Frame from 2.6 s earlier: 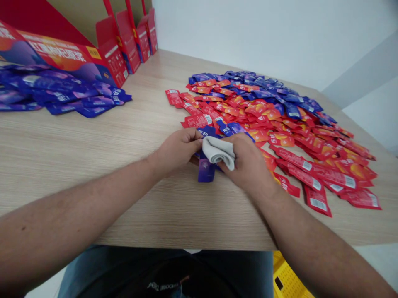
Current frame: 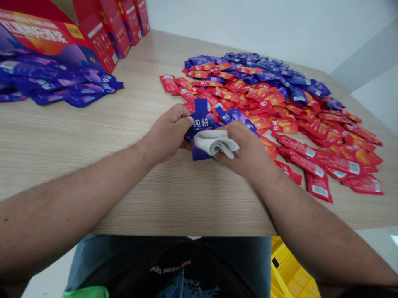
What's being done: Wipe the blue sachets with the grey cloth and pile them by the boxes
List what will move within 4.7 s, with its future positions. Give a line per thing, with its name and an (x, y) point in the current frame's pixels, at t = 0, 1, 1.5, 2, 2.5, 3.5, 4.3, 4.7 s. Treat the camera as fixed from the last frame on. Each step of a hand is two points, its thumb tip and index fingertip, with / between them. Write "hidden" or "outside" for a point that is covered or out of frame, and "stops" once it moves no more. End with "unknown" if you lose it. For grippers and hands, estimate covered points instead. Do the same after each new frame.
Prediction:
grey cloth: (215, 143) (211, 148) (201, 161) (212, 145) (231, 126) (209, 148) (208, 152) (201, 161)
blue sachet: (201, 131) (191, 130) (198, 134) (195, 152) (200, 151) (198, 139) (193, 132) (193, 131)
left hand: (196, 125)/(191, 121) (188, 118)/(184, 117) (194, 124)/(190, 124) (200, 130)/(195, 130) (205, 137)/(200, 134) (198, 129)/(192, 129) (195, 118)/(198, 114) (193, 116)/(197, 112)
right hand: (211, 150)/(206, 141) (206, 156)/(201, 148) (204, 159)/(198, 150) (211, 147)/(209, 139) (219, 134)/(221, 126) (205, 154)/(202, 146) (206, 155)/(202, 147) (202, 163)/(196, 156)

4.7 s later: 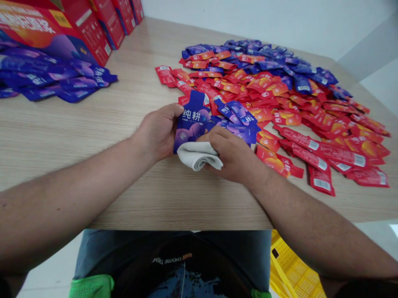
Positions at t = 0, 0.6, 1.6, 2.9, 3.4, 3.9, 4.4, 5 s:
grey cloth: (199, 156) (203, 147) (222, 125) (209, 137) (200, 154) (209, 139) (224, 120) (238, 114)
blue sachet: (190, 124) (197, 133) (199, 147) (196, 136) (193, 128) (197, 132) (204, 145) (196, 128)
left hand: (189, 108)/(194, 104) (198, 122)/(188, 122) (201, 127)/(196, 123) (195, 123)/(187, 121) (193, 113)/(196, 107) (197, 121)/(190, 119) (203, 128)/(197, 127) (192, 108)/(197, 109)
right hand: (200, 157)/(194, 150) (203, 149)/(201, 139) (214, 130)/(221, 124) (201, 149)/(200, 137) (201, 154)/(197, 145) (204, 146)/(201, 136) (218, 124)/(221, 112) (217, 121)/(216, 108)

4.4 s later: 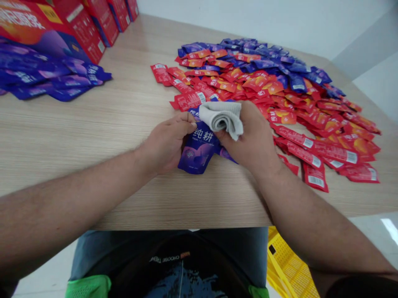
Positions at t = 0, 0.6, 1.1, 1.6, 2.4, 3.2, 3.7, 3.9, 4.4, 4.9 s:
grey cloth: (221, 118) (234, 112) (214, 130) (225, 119) (204, 145) (206, 139) (205, 141) (198, 156) (202, 146) (210, 133)
blue sachet: (200, 144) (192, 126) (191, 136) (199, 133) (198, 142) (198, 138) (198, 132) (198, 129) stops
left hand: (199, 127)/(194, 125) (188, 106)/(193, 108) (203, 122)/(205, 122) (196, 121)/(196, 123) (198, 127)/(191, 126) (195, 126)/(190, 124) (195, 125)/(189, 124) (195, 125)/(189, 124) (193, 124)/(189, 122) (189, 121)/(186, 118)
right hand: (214, 123)/(217, 110) (214, 119)/(212, 106) (200, 136)/(202, 125) (211, 125)/(211, 112) (208, 143)/(205, 135) (206, 146)/(202, 138) (206, 146)/(202, 138) (204, 151)/(199, 145) (205, 148)/(200, 141) (205, 146)/(201, 138)

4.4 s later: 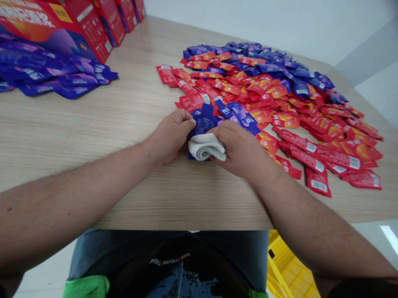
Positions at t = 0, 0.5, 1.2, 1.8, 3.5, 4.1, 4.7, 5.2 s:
grey cloth: (206, 147) (214, 135) (199, 157) (197, 162) (212, 148) (208, 152) (248, 111) (244, 108)
blue sachet: (201, 131) (200, 129) (201, 128) (201, 127) (158, 85) (11, 49) hidden hidden
blue sachet: (195, 116) (195, 116) (195, 116) (195, 116) (195, 116) (195, 116) (195, 116) (200, 126)
right hand: (209, 149)/(205, 142) (209, 147)/(206, 140) (205, 152)/(200, 143) (202, 157)/(197, 149) (208, 149)/(204, 141) (208, 151)/(199, 144) (233, 112)/(236, 100) (233, 110)/(236, 100)

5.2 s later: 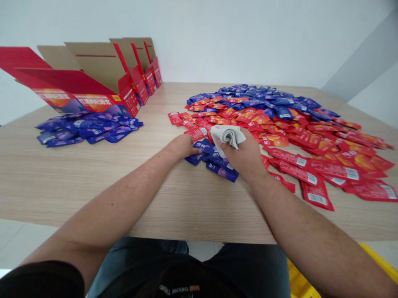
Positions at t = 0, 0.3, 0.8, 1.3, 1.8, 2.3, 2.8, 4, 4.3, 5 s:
grey cloth: (227, 137) (225, 139) (210, 153) (207, 160) (201, 174) (207, 160) (204, 171) (200, 178) (202, 174) (198, 179)
blue sachet: (198, 152) (193, 155) (199, 162) (198, 163) (199, 156) stops
left hand: (202, 151)/(191, 151) (193, 151)/(187, 154) (197, 155)/(193, 158) (199, 156)/(193, 157) (198, 154)/(191, 156) (197, 153)/(191, 155) stops
right hand: (219, 140)/(221, 132) (217, 141)/(219, 136) (208, 156)/(210, 152) (207, 164)/(204, 156) (204, 170)/(199, 163) (205, 166)/(202, 158) (207, 170)/(200, 164) (206, 173)/(200, 168) (205, 172)/(200, 166) (203, 174)/(198, 169)

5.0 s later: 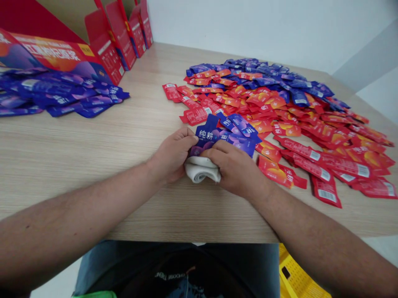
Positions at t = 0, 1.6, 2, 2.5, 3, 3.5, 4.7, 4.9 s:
grey cloth: (202, 170) (205, 164) (201, 171) (208, 155) (206, 161) (211, 156) (219, 144) (225, 135)
blue sachet: (203, 141) (199, 134) (204, 142) (204, 140) (203, 138) (202, 143) (204, 161) (205, 156)
left hand: (200, 140)/(194, 140) (194, 134)/(190, 133) (201, 142)/(197, 141) (202, 141)/(196, 141) (200, 138)/(195, 138) (201, 139)/(195, 139) (207, 150)/(200, 149) (205, 148)/(199, 148)
right hand: (208, 165)/(202, 158) (204, 168)/(200, 160) (205, 167)/(201, 158) (207, 161)/(203, 151) (207, 162)/(202, 154) (212, 156)/(210, 146) (216, 146)/(218, 139) (218, 143)/(221, 137)

